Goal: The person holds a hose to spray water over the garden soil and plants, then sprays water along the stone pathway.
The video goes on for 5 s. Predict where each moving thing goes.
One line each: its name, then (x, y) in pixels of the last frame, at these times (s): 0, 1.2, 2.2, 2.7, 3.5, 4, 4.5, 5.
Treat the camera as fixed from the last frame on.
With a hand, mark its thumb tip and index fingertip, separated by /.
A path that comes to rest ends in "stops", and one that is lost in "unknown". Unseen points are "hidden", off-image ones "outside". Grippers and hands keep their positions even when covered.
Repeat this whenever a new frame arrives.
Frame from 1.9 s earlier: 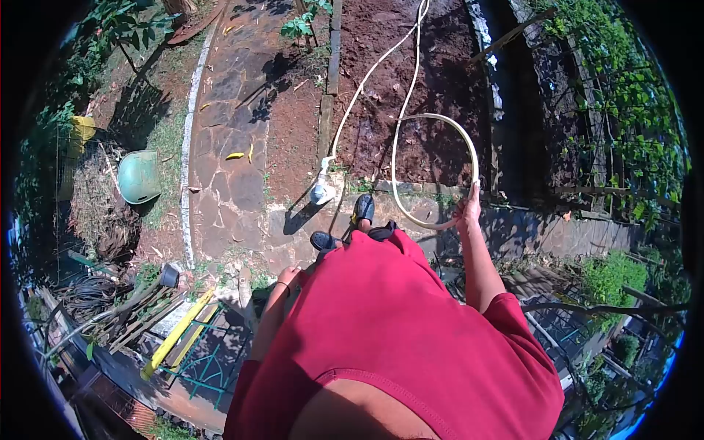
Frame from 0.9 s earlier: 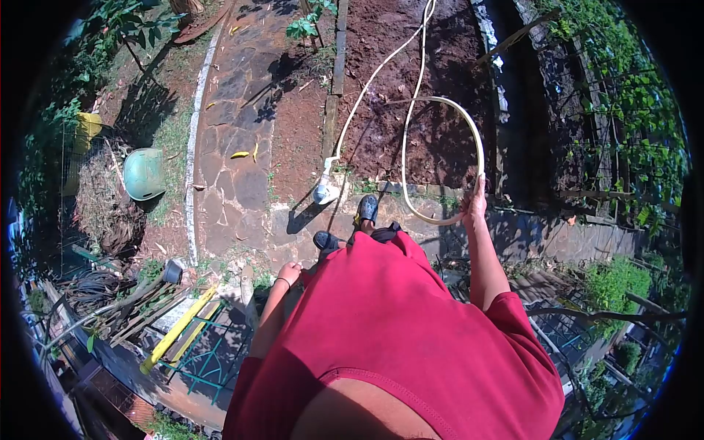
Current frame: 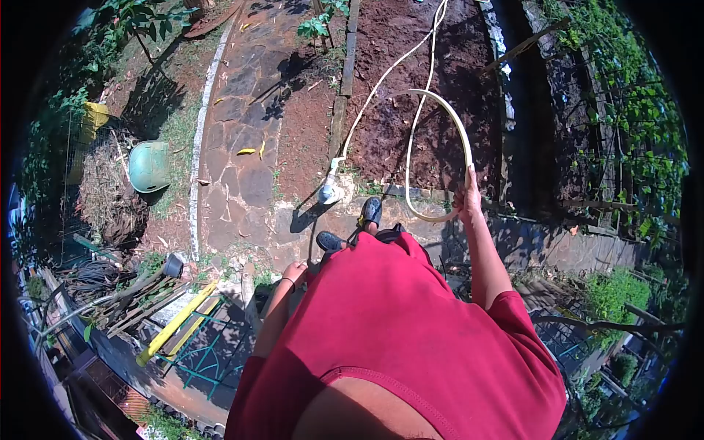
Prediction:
cream garden hose: (408, 176) (399, 169) (398, 162) (398, 162) (400, 159) (402, 159) stops
right hand: (473, 168)/(469, 193) (463, 155)/(457, 177) (468, 136)/(461, 159) (472, 133)/(464, 155) (485, 129)/(474, 152) (495, 134)/(483, 156) (492, 139)/(484, 162) (501, 139)/(489, 158)

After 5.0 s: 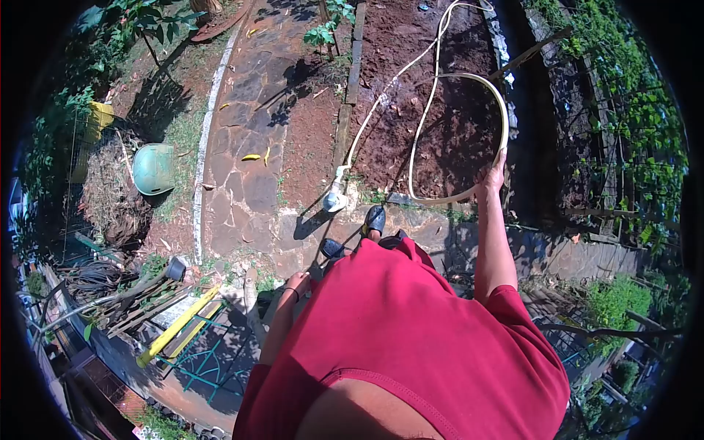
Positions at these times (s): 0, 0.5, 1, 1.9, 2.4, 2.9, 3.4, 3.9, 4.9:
cream garden hose: (411, 169) (411, 170) (411, 171) (412, 172) (419, 170) (429, 168) (444, 171) (447, 171) (446, 162)
left hand: (309, 272)/(308, 282) (309, 269)/(307, 279) (308, 268)/(306, 276) (307, 270)/(306, 277) (309, 270)/(308, 279) (315, 271)/(314, 279) (320, 264)/(320, 270) (316, 255)/(317, 261) (322, 247)/(324, 253)
right hand: (504, 150)/(493, 169) (505, 160)/(492, 180) (506, 162)/(492, 182) (519, 172)/(501, 182) (542, 179)/(521, 185) (567, 182)/(547, 187) (573, 187)/(554, 190) stops

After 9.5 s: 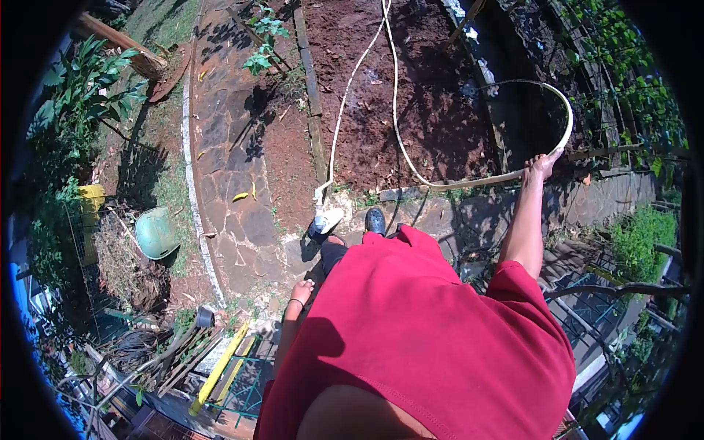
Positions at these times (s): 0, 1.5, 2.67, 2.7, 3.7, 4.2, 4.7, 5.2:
cream garden hose: (410, 165) (409, 169) (417, 183) (418, 184) (422, 184) (423, 183) (422, 181) (385, 187)
left hand: (310, 278)/(313, 285) (309, 283)/(311, 290) outside outside outside outside (289, 241)/(302, 239) (394, 124)/(399, 142)
right hand: (561, 148)/(542, 159) (560, 151)/(541, 161) (561, 153)/(541, 163) (561, 154)/(541, 163) (569, 158)/(547, 164) (570, 159)/(548, 166) (540, 163)/(520, 176) (393, 183)/(373, 194)

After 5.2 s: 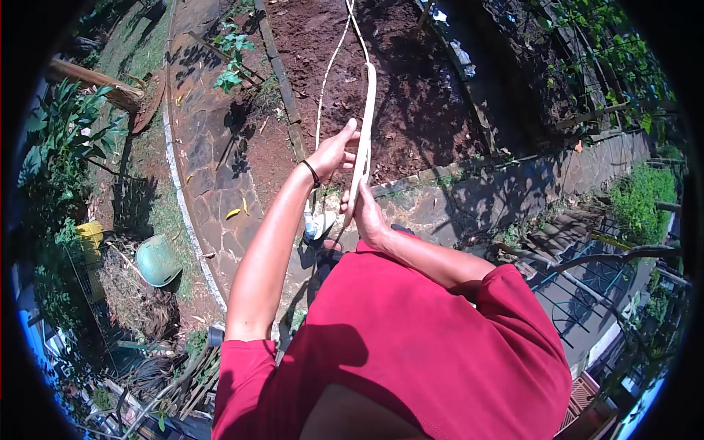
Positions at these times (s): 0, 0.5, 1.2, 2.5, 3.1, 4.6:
cream garden hose: (356, 187) (352, 186) (388, 219) (382, 227) (382, 228) (393, 230)
left hand: (352, 122)/(364, 139) (360, 184)/(353, 201) (385, 231)/(373, 234) (367, 237)/(355, 239) (369, 240)/(357, 240) (390, 242)/(373, 240)
right hand: (364, 182)/(345, 196) (432, 136)/(403, 144) (451, 158)/(446, 162) (427, 182)/(427, 183) (429, 178)/(428, 180) (449, 190)/(449, 189)

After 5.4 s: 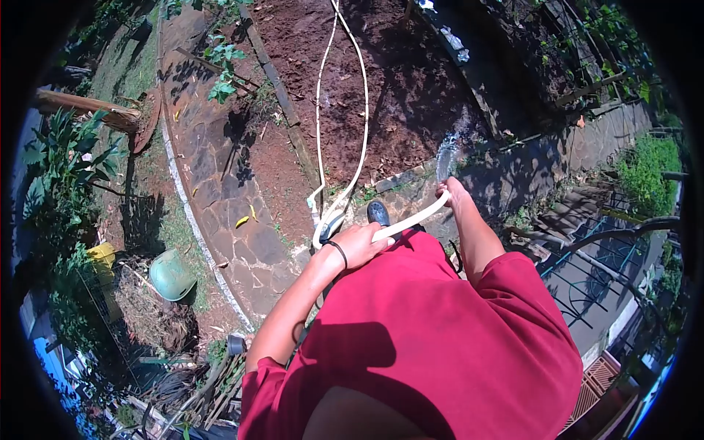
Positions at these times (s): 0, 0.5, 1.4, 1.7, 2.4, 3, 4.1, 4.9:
cream garden hose: (394, 229) (379, 228) (364, 221) stops
left hand: (391, 241)/(375, 239) (371, 256)/(361, 253) (352, 260)/(346, 256) (351, 263)/(345, 259) stops
right hand: (442, 181)/(443, 182) (381, 112)/(377, 114) (354, 109)/(354, 113) (348, 108)/(350, 112) (346, 108)/(342, 113) (347, 107)/(343, 113) (347, 102)/(347, 106) (340, 108)/(343, 112)

